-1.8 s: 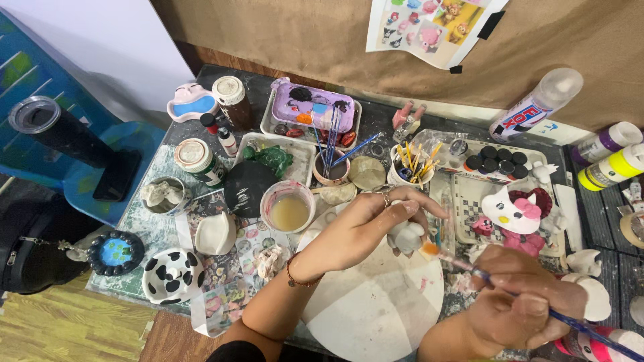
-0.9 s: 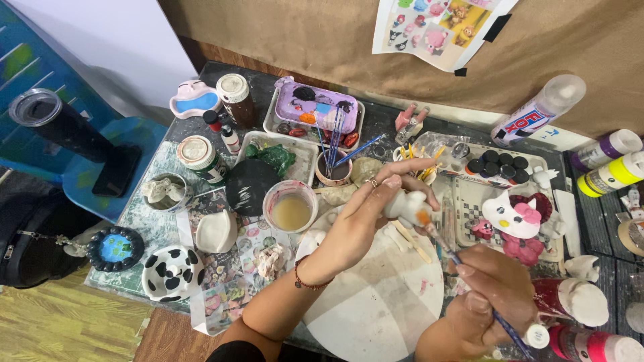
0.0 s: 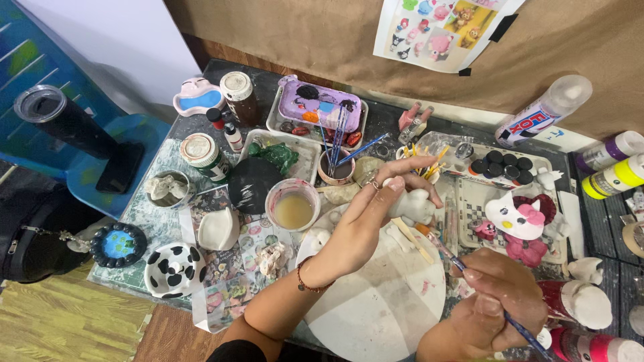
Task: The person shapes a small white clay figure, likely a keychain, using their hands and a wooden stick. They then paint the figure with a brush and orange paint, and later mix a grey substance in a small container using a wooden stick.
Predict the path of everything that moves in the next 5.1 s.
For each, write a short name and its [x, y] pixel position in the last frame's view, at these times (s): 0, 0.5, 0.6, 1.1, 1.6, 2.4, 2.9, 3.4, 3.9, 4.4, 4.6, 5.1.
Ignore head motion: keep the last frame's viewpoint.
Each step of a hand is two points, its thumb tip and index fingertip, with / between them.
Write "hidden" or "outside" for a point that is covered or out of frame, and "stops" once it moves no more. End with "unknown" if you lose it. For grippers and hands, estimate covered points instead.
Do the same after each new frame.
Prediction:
white clay figure keychain: [414, 205] [418, 211] [419, 212] [416, 206] [423, 216] [418, 206] [418, 206] [421, 212] [416, 208] [414, 204] [415, 209] [416, 201]
blue paintbrush with orange bristles: [488, 296] [509, 290] [512, 287] [492, 295] [520, 290] [508, 292] [497, 290] [508, 286] [501, 292] [493, 294] [509, 289] [489, 298]
left hand: [395, 181]/[429, 165] [409, 191]/[443, 178] [410, 191]/[443, 178] [402, 183]/[436, 169] [418, 197]/[446, 190] [408, 190]/[437, 185] [409, 192]/[438, 184] [410, 197]/[440, 189] [403, 192]/[434, 182] [402, 193]/[432, 174] [409, 199]/[439, 181] [405, 191]/[434, 170]
right hand: [481, 297]/[475, 271] [478, 299]/[486, 265] [491, 288]/[496, 256] [499, 293]/[486, 270] [492, 283]/[497, 259] [500, 284]/[491, 260] [497, 280]/[489, 256] [513, 280]/[504, 255] [491, 279]/[481, 260] [474, 277]/[468, 264] [499, 275]/[480, 258] [480, 284]/[474, 266]

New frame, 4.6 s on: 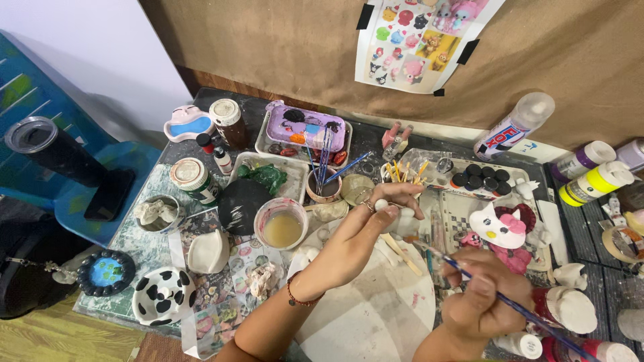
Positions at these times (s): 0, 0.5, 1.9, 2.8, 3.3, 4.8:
white clay figure keychain: [399, 219] [400, 213] [405, 223] [396, 213] [393, 209] [398, 204]
blue paintbrush with orange bristles: [493, 293] [475, 302] [518, 291] [531, 257] [523, 279] [497, 282]
left hand: [393, 210]/[419, 192] [389, 203]/[414, 182] [402, 219]/[424, 194] [388, 210]/[414, 185] [384, 215]/[405, 178] [384, 210]/[402, 173]
right hand: [482, 278]/[465, 265] [465, 288]/[460, 273] [517, 281]/[498, 263] [505, 241]/[493, 247] [500, 250]/[486, 250] [477, 254]/[469, 254]

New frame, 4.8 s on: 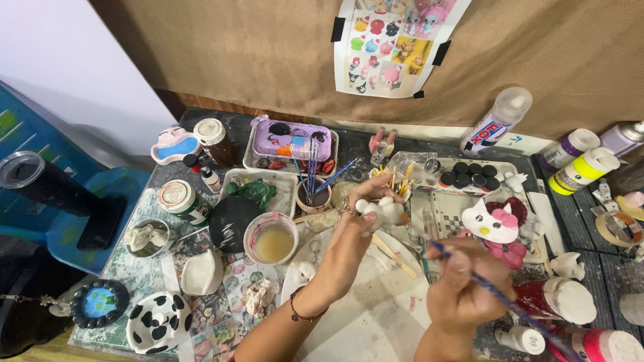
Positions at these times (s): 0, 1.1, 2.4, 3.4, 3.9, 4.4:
white clay figure keychain: [383, 210] [391, 227] [303, 230] [298, 214] [289, 215] [331, 240]
blue paintbrush with orange bristles: [483, 284] [512, 282] [394, 249] [323, 243] [324, 251] [503, 320]
left hand: [369, 217]/[386, 179] [377, 219]/[405, 191] [311, 242]/[303, 197] [294, 207]/[291, 178] [291, 205]/[285, 168] [331, 222]/[339, 174]
right hand: [461, 256]/[455, 257] [496, 271]/[484, 264] [377, 250]/[375, 240] [316, 246]/[317, 238] [319, 253]/[318, 248] [484, 305]/[503, 314]

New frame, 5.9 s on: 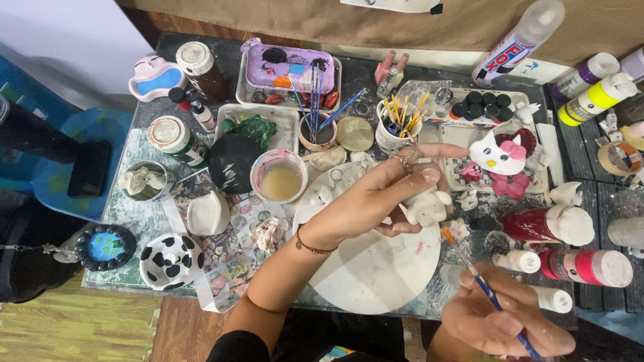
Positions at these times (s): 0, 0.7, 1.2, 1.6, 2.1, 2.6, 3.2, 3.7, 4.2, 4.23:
white clay figure keychain: [426, 206] [431, 200] [424, 198] [419, 201] [414, 198] [414, 197] [415, 203] [417, 205] [414, 193] [414, 193]
blue paintbrush with orange bristles: [489, 293] [483, 287] [497, 290] [463, 286] [463, 290] [467, 288] [496, 283] [510, 275] [506, 284] [501, 283]
left hand: [429, 177]/[458, 155] [440, 177]/[470, 172] [433, 176]/[451, 182] [442, 175]/[438, 194] [435, 169]/[427, 190] [436, 171]/[431, 188] [438, 176]/[432, 198] [442, 179]/[435, 199] [434, 164]/[432, 186] [436, 165]/[434, 186]
right hand: [477, 277]/[514, 307] [490, 298]/[496, 282] [519, 303]/[524, 290] [479, 285]/[469, 274] [475, 293]/[477, 282] [478, 274]/[469, 263] [481, 264]/[480, 246] [518, 266]/[516, 262] [506, 271]/[513, 267] [504, 270]/[512, 265]

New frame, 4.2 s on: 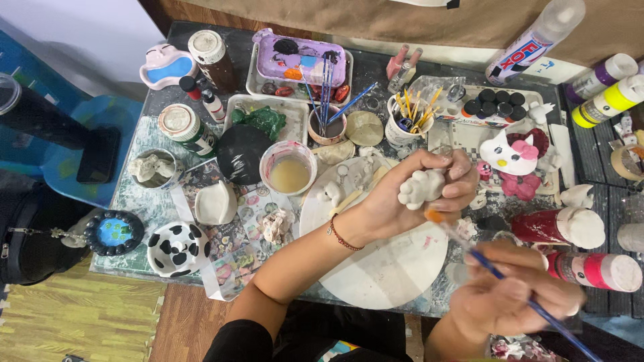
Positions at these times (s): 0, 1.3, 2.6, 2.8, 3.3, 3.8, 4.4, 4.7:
white clay figure keychain: [422, 188] [410, 186] [460, 179] [460, 180] [400, 203] [352, 245] [365, 254] [373, 252]
blue paintbrush with orange bristles: [508, 283] [450, 286] [550, 272] [563, 263] [525, 228] [385, 222] [371, 222] [371, 222]
left hand: [444, 160]/[442, 182] [416, 157]/[424, 166] [443, 164]/[456, 161] [443, 167]/[455, 164] [391, 179]/[404, 192] [337, 226]/[360, 222] [360, 243]/[374, 233] [364, 241]/[372, 237]
right hand: [512, 270]/[520, 264] [451, 282]/[442, 274] [553, 249]/[551, 255] [572, 250]/[566, 250] [523, 216]/[508, 219] [392, 237]/[400, 216] [360, 265]/[372, 239] [369, 263]/[388, 241]

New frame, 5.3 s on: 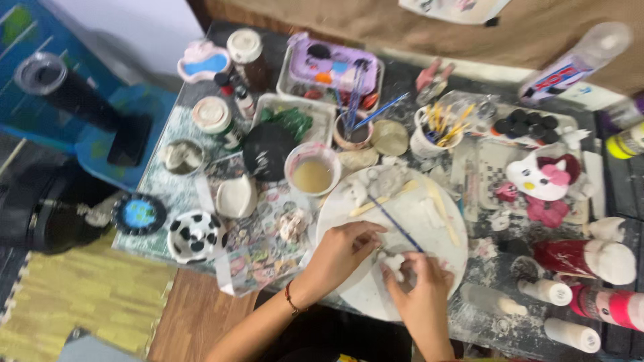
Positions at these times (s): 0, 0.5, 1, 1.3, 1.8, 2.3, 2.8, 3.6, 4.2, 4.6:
white clay figure keychain: [392, 264] [399, 262] [405, 259] stops
small round container of grey clay: [184, 158] [184, 158] [184, 158] [184, 158] [184, 158] [184, 158] [184, 158] [187, 176] [182, 174] [207, 198]
lump of grey-white clay: [176, 154] [176, 154] [176, 154] [176, 154] [176, 154] [176, 154] [176, 154] [166, 166] [168, 161] [177, 193]
left hand: [375, 245]/[384, 228] [327, 259]/[310, 220] [282, 251]/[257, 211] [283, 250]/[256, 206] [300, 252]/[285, 202] [212, 188]/[194, 168] [188, 170]/[176, 159] [162, 166]/[154, 157] [157, 165]/[160, 161] [166, 204]/[169, 191]
right hand: [385, 270]/[405, 255] [339, 256]/[343, 247] [283, 260]/[282, 241] [288, 257]/[288, 234] [372, 246]/[375, 229] [364, 241]/[367, 224] [238, 248]/[233, 232] [195, 174]/[198, 159] [183, 196]/[192, 151] [208, 225]/[214, 174]

